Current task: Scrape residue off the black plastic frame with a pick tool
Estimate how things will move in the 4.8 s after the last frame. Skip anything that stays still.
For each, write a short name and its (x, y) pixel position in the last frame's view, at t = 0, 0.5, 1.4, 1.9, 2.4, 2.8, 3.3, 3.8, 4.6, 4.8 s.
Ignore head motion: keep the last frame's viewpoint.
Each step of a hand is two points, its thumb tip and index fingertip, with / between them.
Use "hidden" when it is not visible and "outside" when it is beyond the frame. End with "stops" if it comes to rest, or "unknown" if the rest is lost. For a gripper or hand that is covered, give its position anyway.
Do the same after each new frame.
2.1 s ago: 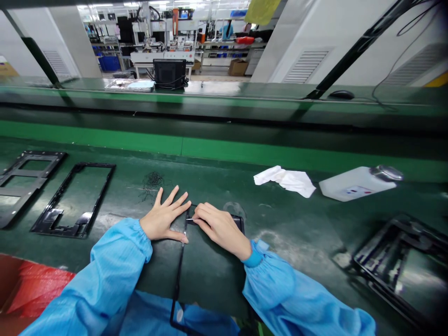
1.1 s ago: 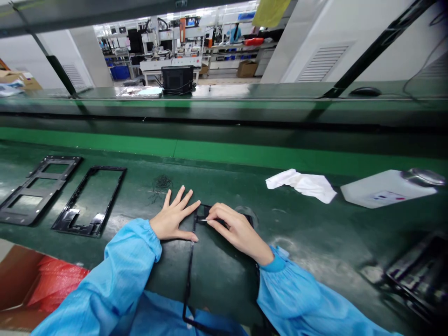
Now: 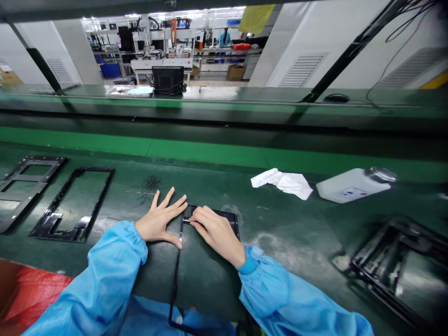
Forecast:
black plastic frame: (207, 269) (207, 268) (208, 268) (207, 266) (207, 265) (209, 257) (211, 247) (212, 244) (210, 242) (209, 241)
thin metal pick tool: (188, 220) (187, 221) (187, 221) (187, 221) (187, 220) (190, 216) (195, 209) (196, 206) (195, 204) (195, 202)
right hand: (193, 221)/(192, 224) (191, 223)/(191, 227) (191, 222)/(191, 227) (192, 223)/(191, 224) (192, 219)/(193, 223) (194, 215)/(195, 219) (197, 209)/(200, 212) (201, 206)/(200, 209) (200, 204)/(201, 208) (199, 203)/(199, 206)

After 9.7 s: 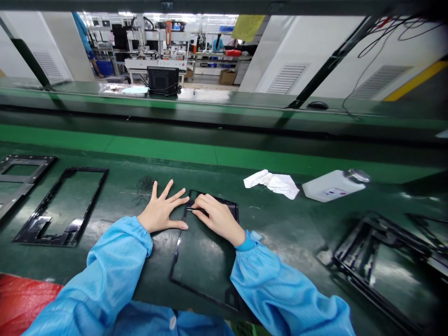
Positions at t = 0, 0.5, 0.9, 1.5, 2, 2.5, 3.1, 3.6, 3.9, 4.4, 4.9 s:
right hand: (195, 210)/(195, 211) (195, 210)/(196, 214) (194, 213)/(197, 217) (196, 209)/(195, 213) (195, 210)/(195, 215) (196, 209)/(195, 213) (195, 209)/(195, 214) (195, 210)/(195, 212) (195, 211)/(195, 214) (195, 212)/(196, 216) (194, 216)/(197, 220)

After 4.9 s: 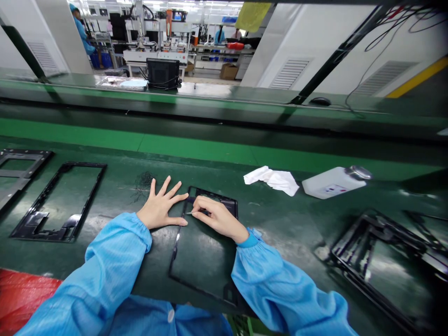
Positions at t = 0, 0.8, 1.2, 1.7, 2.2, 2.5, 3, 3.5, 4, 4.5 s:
thin metal pick tool: (190, 213) (193, 202) (190, 207) (188, 212) (189, 208) (190, 208) (188, 211) (191, 210) (189, 210) (188, 215)
left hand: (187, 224)/(188, 195) (167, 189)/(165, 194) (185, 230)/(191, 195) (184, 230)/(190, 195) unknown
right hand: (193, 212)/(196, 216) (197, 205)/(194, 204) (194, 207)/(192, 209) (193, 211)/(192, 215) (193, 209)/(193, 213) (194, 209)/(193, 213) (193, 210)/(192, 215) (194, 211)/(194, 212) (194, 210)/(193, 214) (192, 214)/(194, 218)

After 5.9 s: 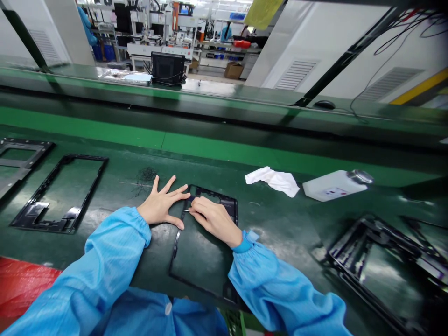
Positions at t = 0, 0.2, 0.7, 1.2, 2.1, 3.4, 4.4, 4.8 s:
thin metal pick tool: (188, 210) (188, 207) (190, 207) (189, 210) (189, 211) (188, 213) (190, 218) (189, 228)
right hand: (193, 210)/(191, 214) (193, 209)/(193, 213) (194, 209)/(193, 213) (194, 209)/(193, 214) (193, 211)/(192, 215) (193, 213)/(193, 215) (193, 217)/(195, 221) (192, 226)/(195, 230)

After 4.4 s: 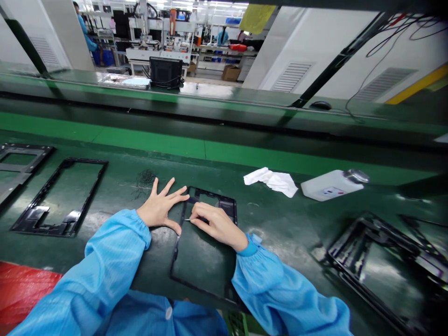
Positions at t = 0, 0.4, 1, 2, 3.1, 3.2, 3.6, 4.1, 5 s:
thin metal pick tool: (189, 219) (188, 230) (191, 210) (186, 213) (185, 214) (184, 216) (186, 212) (185, 215) (185, 217)
left hand: (183, 230)/(190, 196) (184, 229)/(190, 195) (190, 209)/(187, 213) (177, 205)/(190, 199) stops
right hand: (192, 219)/(194, 222) (192, 228)/(194, 232) (195, 213)/(191, 212) (190, 214)/(189, 218) (188, 215)/(188, 220) (189, 215)/(188, 219) (189, 214)/(188, 217) (189, 216)/(188, 216) (190, 216)/(188, 220)

